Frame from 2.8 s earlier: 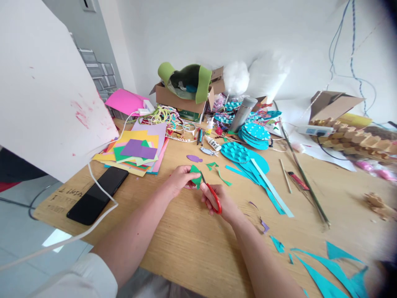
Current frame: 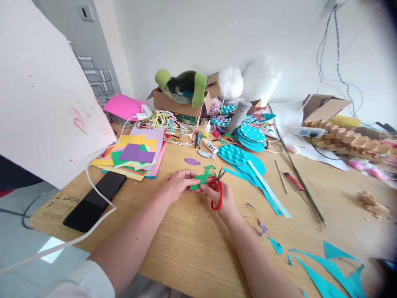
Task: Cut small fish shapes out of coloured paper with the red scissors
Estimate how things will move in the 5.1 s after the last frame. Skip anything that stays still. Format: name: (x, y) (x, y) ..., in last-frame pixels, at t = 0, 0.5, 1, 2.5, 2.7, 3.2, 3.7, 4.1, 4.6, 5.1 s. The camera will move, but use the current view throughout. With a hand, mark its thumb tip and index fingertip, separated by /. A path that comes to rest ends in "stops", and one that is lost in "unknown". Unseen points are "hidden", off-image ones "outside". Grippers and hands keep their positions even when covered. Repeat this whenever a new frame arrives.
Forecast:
red-handled scissors: (218, 187) (216, 187) (209, 196) stops
green paper fish: (198, 181) (192, 169) (191, 168) (191, 170) (191, 171) (191, 170) (191, 170) (191, 170) (191, 170) (195, 167)
left hand: (204, 182)/(199, 179) (197, 174)/(194, 174) (197, 172)/(193, 172) (200, 178)/(195, 176) (200, 178)/(195, 175) (200, 178)/(195, 176) (200, 178)/(195, 176) (200, 178)/(196, 177) (200, 179)/(196, 178) (198, 174)/(194, 171)
right hand: (201, 184)/(203, 184) (212, 176)/(204, 190) (198, 183)/(198, 201) (196, 185)/(199, 203) stops

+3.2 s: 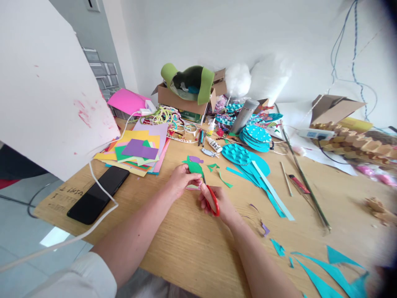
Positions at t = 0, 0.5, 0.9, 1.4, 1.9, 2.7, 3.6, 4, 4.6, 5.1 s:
left hand: (204, 176)/(199, 174) (204, 176)/(198, 174) (204, 176)/(199, 175) (204, 177)/(200, 176) (202, 172)/(198, 169) (199, 169)/(195, 171) (200, 173)/(197, 174) (200, 172)/(196, 174) (201, 177)/(197, 177) (201, 177)/(197, 178)
right hand: (199, 182)/(201, 201) (198, 184)/(202, 201) (199, 183)/(201, 201) (199, 184)/(201, 201) (198, 183)/(202, 201) (196, 189)/(201, 207) (193, 191)/(203, 209) stops

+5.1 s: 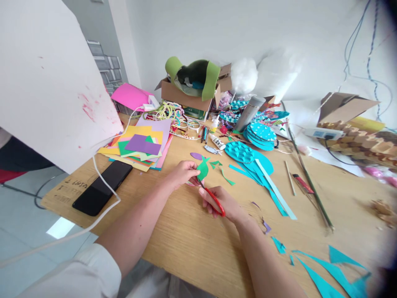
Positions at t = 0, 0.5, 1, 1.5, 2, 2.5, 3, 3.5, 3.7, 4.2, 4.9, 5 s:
red-handled scissors: (212, 197) (212, 197) (212, 197) (212, 197) (231, 185) (233, 180) (234, 182) (244, 183) (243, 183) (242, 182) (247, 184) (246, 184)
green paper fish: (203, 169) (203, 169) (202, 169) (202, 169) (197, 163) (210, 178) (212, 182) (200, 165) (199, 157) (201, 155) (188, 148) (188, 148)
left hand: (203, 173)/(199, 174) (202, 173)/(200, 174) (204, 173)/(200, 174) (202, 173)/(200, 173) (198, 167)/(197, 168) (211, 189)/(207, 183) (210, 187)/(205, 185) (193, 164)/(193, 167) (193, 157)/(194, 158) (199, 164)/(201, 160) (191, 163)/(193, 157) (186, 165)/(189, 160)
right hand: (195, 189)/(205, 207) (196, 189)/(206, 207) (195, 190)/(206, 207) (196, 190)/(206, 206) (230, 169)/(219, 183) (217, 173)/(221, 172) (218, 173)/(223, 172) (234, 170)/(232, 175) (232, 170)/(232, 176) (232, 171)/(231, 176) (243, 171)/(242, 174) (240, 171)/(240, 175)

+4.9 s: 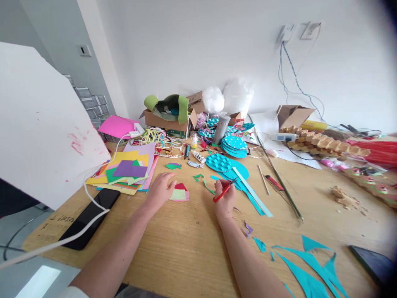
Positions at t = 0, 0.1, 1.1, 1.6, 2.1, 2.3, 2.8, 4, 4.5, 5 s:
red-handled scissors: (223, 192) (222, 192) (214, 192) (205, 195) (202, 198) (202, 199) (202, 199) (207, 196) stops
pale green paper rectangle: (178, 195) (178, 195) (180, 192) (194, 188) (192, 190) (192, 191) (191, 191) (186, 186) stops
left hand: (174, 180)/(176, 174) (171, 183)/(173, 178) (175, 191)/(175, 191) (192, 189)/(188, 189) (190, 190)/(187, 190) (190, 190)/(186, 190) (190, 191)/(186, 192) (186, 187)/(182, 187) stops
right hand: (217, 181)/(218, 183) (216, 181)/(217, 184) (207, 184)/(209, 187) (194, 190)/(199, 196) (191, 192)/(196, 198) (191, 193)/(195, 199) (192, 194)/(199, 200) (196, 189)/(198, 196) stops

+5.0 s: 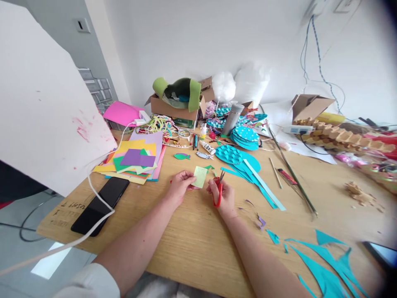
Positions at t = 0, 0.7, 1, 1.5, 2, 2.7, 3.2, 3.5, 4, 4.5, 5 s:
pale green paper rectangle: (200, 177) (201, 177) (206, 177) (205, 179) (202, 178) (203, 178) (202, 178) (202, 177) (205, 172) (202, 167) (204, 171)
left hand: (199, 179)/(193, 178) (200, 180)/(196, 179) (203, 182)/(200, 182) (206, 186)/(204, 187) (205, 184)/(202, 186) (208, 187)/(205, 187) (206, 186)/(203, 186) (205, 185)/(202, 185) (209, 178)/(205, 181) (205, 172)/(203, 174) (207, 177)/(205, 180)
right hand: (209, 180)/(209, 189) (202, 185)/(205, 189) (207, 185)/(208, 190) (208, 184)/(211, 188) (208, 183)/(210, 188) (211, 182)/(212, 187) (209, 181)/(210, 186) (208, 181)/(210, 187) (210, 177)/(211, 186) (215, 173)/(213, 182) (210, 176)/(212, 186)

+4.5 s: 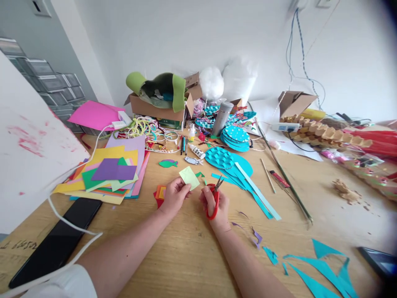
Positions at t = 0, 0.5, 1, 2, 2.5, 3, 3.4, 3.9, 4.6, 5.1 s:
red-handled scissors: (213, 196) (210, 199) (204, 202) (199, 208) stops
pale green paper rectangle: (189, 178) (192, 183) (183, 179) (182, 181) stops
left hand: (193, 184)/(191, 186) (196, 191)/(193, 194) (189, 183)/(186, 189) (190, 185)/(188, 191) stops
right hand: (205, 186)/(203, 195) (198, 190)/(201, 201) (195, 193)/(195, 204) (186, 199)/(187, 212) (186, 199)/(187, 213) (187, 199)/(187, 214) stops

